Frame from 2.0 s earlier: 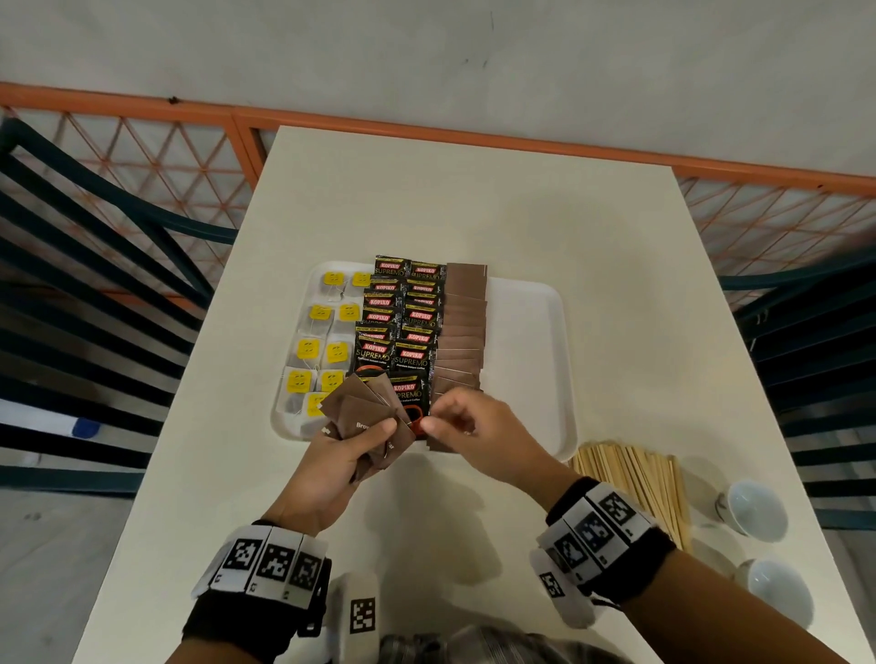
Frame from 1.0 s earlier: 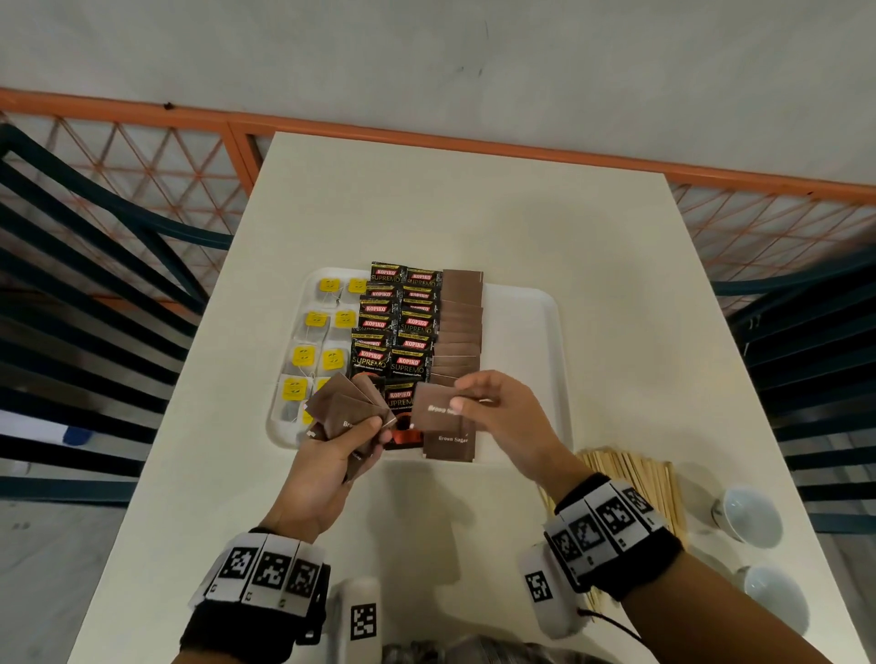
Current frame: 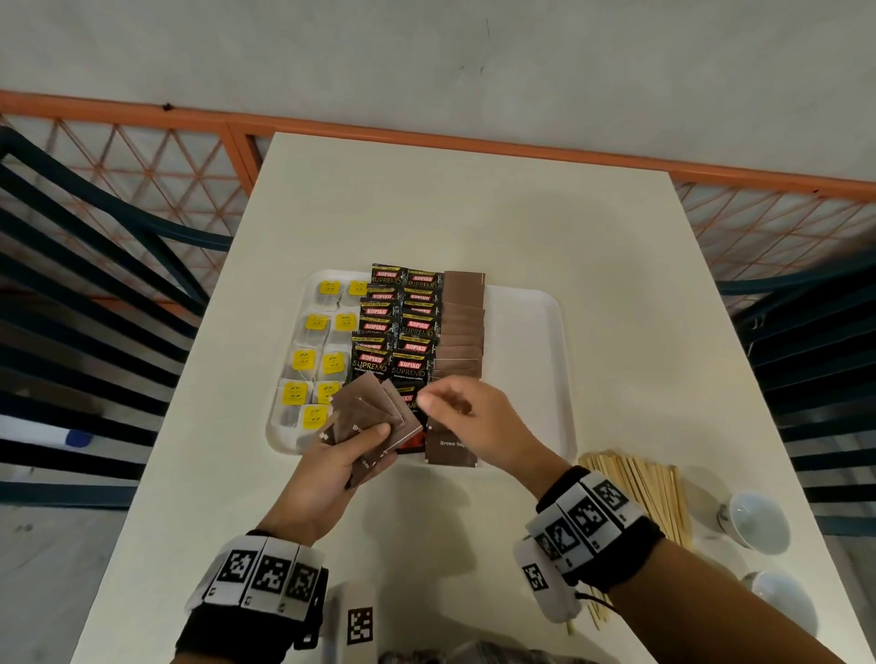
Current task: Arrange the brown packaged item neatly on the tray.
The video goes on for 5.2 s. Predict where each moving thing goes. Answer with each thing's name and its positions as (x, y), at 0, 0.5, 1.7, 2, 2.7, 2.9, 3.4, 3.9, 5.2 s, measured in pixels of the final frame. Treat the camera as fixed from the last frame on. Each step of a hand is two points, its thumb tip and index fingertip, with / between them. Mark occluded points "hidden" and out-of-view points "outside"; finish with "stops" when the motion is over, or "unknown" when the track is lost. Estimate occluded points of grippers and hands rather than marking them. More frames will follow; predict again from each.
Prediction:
stack of brown sugar packets: (371, 419) (350, 406) (375, 413) (368, 405) (358, 389) (358, 387) (376, 390) (382, 395) (388, 391)
brown sugar packet: hidden (427, 399) hidden hidden hidden (455, 393) stops
brown sugar packet: hidden hidden hidden (402, 397) (406, 371) (444, 344) (457, 364) hidden hidden
left hand: (385, 427)/(387, 401) (370, 413)/(378, 395) (390, 409)/(394, 387) (386, 385)/(393, 368) (378, 374)/(382, 363) (362, 367)/(374, 362) (377, 375)/(384, 364) (401, 372)/(406, 360) (403, 373)/(406, 355)
right hand: (420, 401)/(417, 395) (449, 397)/(441, 393) (413, 381)/(414, 381) (417, 391)/(416, 383) (425, 373)/(432, 355) (462, 347)/(466, 333) (474, 358)/(473, 346) (424, 363)/(422, 361) (437, 341)/(436, 345)

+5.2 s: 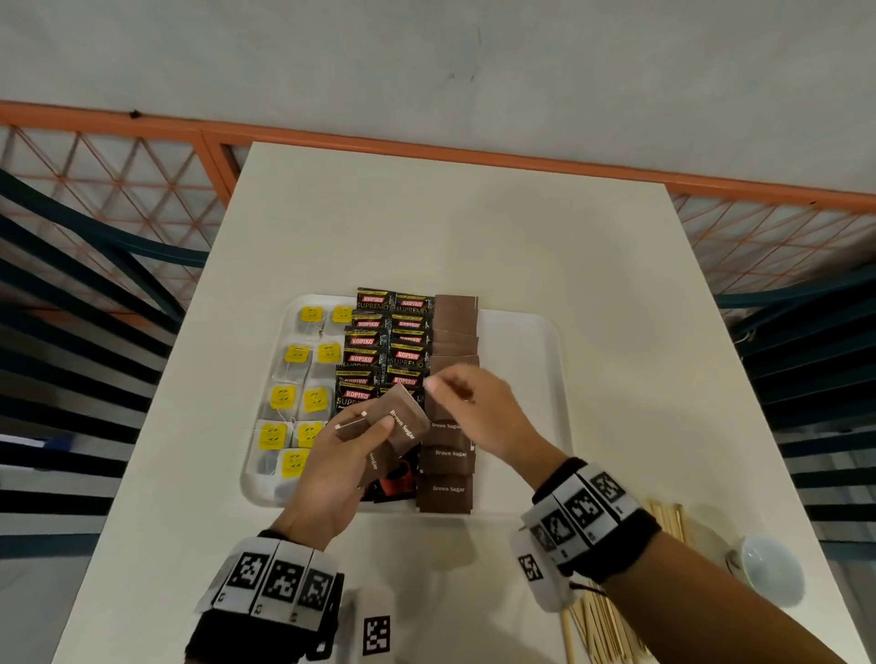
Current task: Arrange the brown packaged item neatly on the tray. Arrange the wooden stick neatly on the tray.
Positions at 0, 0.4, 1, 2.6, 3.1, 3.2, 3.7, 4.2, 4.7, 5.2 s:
brown sugar packet: (402, 418) (426, 385) (454, 351) stops
brown sugar packet: hidden (379, 442) (368, 435) (457, 330) stops
bundle of wooden stir sticks: (612, 602) (612, 602) (612, 602) (612, 602) (612, 602) (612, 602) (645, 620) (675, 626) (676, 617) (687, 620)
left hand: (391, 417)/(394, 398) (383, 401)/(400, 384) (374, 429)/(387, 390) unknown
right hand: (428, 381)/(426, 383) (439, 381)/(426, 374) (458, 334)/(459, 332) (458, 312)/(458, 311) (549, 387)/(543, 386) (582, 452)/(576, 448) (628, 599)/(680, 569) (590, 591)/(653, 542) (622, 561)/(632, 540) (624, 560)/(633, 546)

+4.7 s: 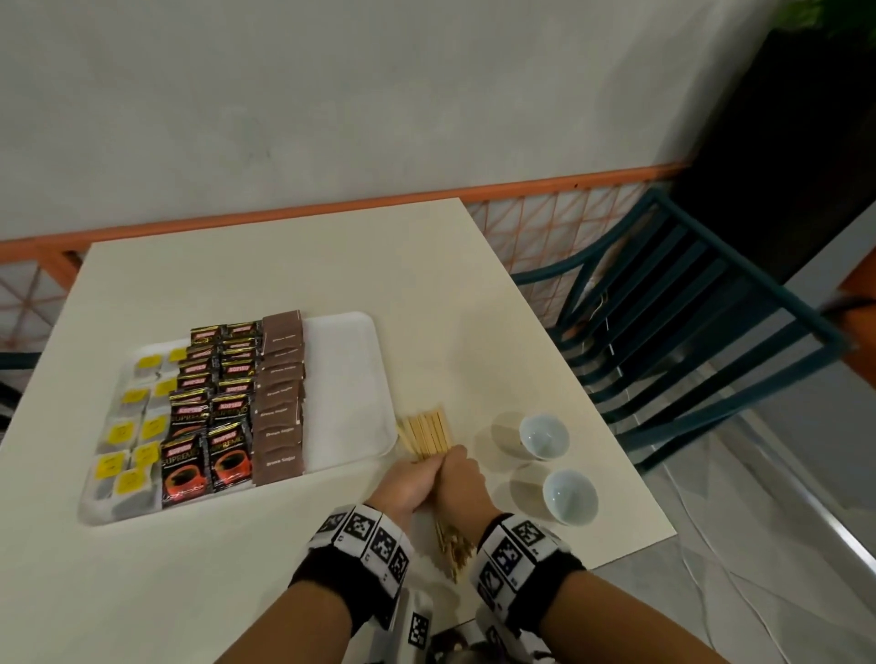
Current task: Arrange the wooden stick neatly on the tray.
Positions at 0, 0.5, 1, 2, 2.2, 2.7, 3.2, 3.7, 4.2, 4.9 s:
bundle of wooden stir sticks: (437, 476) (439, 475) (444, 467) (439, 341) (439, 362) (425, 418) (422, 415) hidden hidden (404, 457)
left hand: (450, 448)/(449, 457) (445, 456)/(446, 463) (464, 447)/(441, 451) (410, 371)/(440, 362) (374, 330)/(406, 342) (454, 420)/(443, 392) (472, 421)/(420, 353) (450, 417)/(456, 410) (454, 417)/(454, 405) (430, 460)/(396, 427)
right hand: (434, 470)/(448, 455) (432, 467)/(445, 458) (435, 463)/(431, 463) (392, 358)/(414, 334) (399, 380)/(417, 350) (405, 434)/(399, 431) (404, 427)/(407, 399) (407, 433)/(408, 439) (412, 425)/(405, 423) (376, 439)/(379, 437)

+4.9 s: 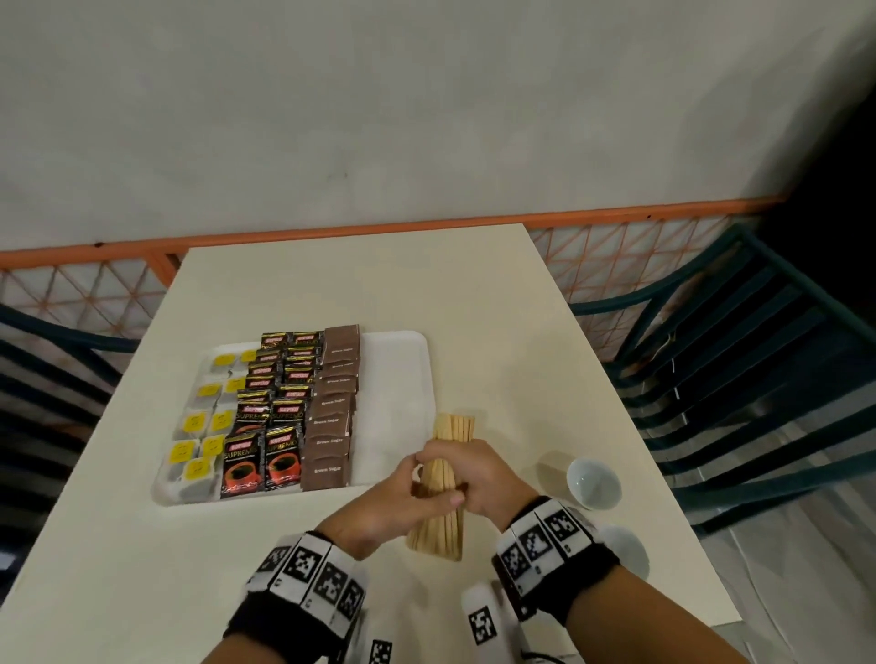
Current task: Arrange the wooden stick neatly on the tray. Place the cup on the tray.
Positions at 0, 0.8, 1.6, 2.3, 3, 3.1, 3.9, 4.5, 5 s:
bundle of wooden stir sticks: (443, 485) (407, 439) (408, 407) (402, 406) (370, 320) stops
white plastic tray: (301, 413) (301, 413) (301, 413) (301, 413) (308, 415) (308, 416) (305, 349) (299, 330) (304, 332)
left hand: (469, 494)/(438, 453) (395, 436)/(390, 414) (407, 388)/(385, 392) (374, 405)/(382, 390) (162, 497)/(173, 497) (153, 505)/(154, 491) (176, 421)/(189, 406) (172, 397)/(175, 388) (322, 438)/(339, 430)
right hand: (418, 463)/(421, 462) (357, 396)/(364, 408) (407, 383)/(401, 380) (425, 387)/(420, 379) (435, 462)/(428, 451) (437, 463)/(428, 452) (422, 383)/(418, 376) (406, 357)/(413, 349) (454, 466)/(451, 462)

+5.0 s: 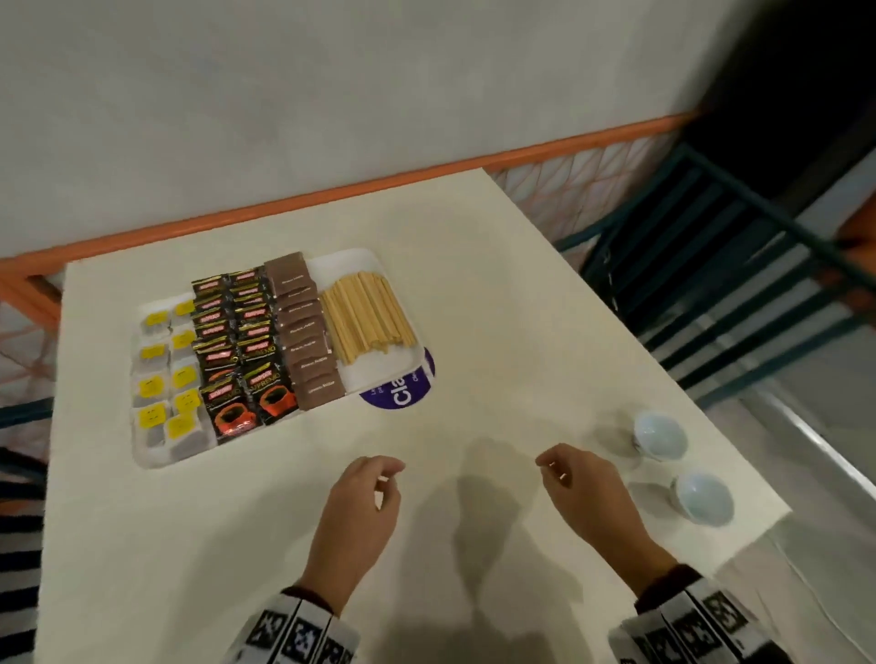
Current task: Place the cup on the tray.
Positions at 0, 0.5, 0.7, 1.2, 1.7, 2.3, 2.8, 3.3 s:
small pale blue cup: (658, 435) (658, 435) (667, 444) (569, 388) (449, 306) (441, 300) stops
small pale blue cup: (702, 498) (710, 501) (712, 504) (682, 376) (456, 250) (410, 262) stops
left hand: (392, 478)/(407, 462) (656, 474)/(655, 420) (687, 469)/(679, 405) (600, 399)/(563, 351) (468, 309)/(428, 273) (461, 301)/(419, 259) (459, 299)/(420, 264) (456, 306)/(416, 267)
right hand: (545, 464)/(535, 460) (676, 530)/(716, 478) (684, 526)/(708, 469) (663, 409)/(666, 346) (452, 272)/(451, 229) (414, 283)/(403, 242) (413, 285)/(401, 243) (414, 283)/(405, 233)

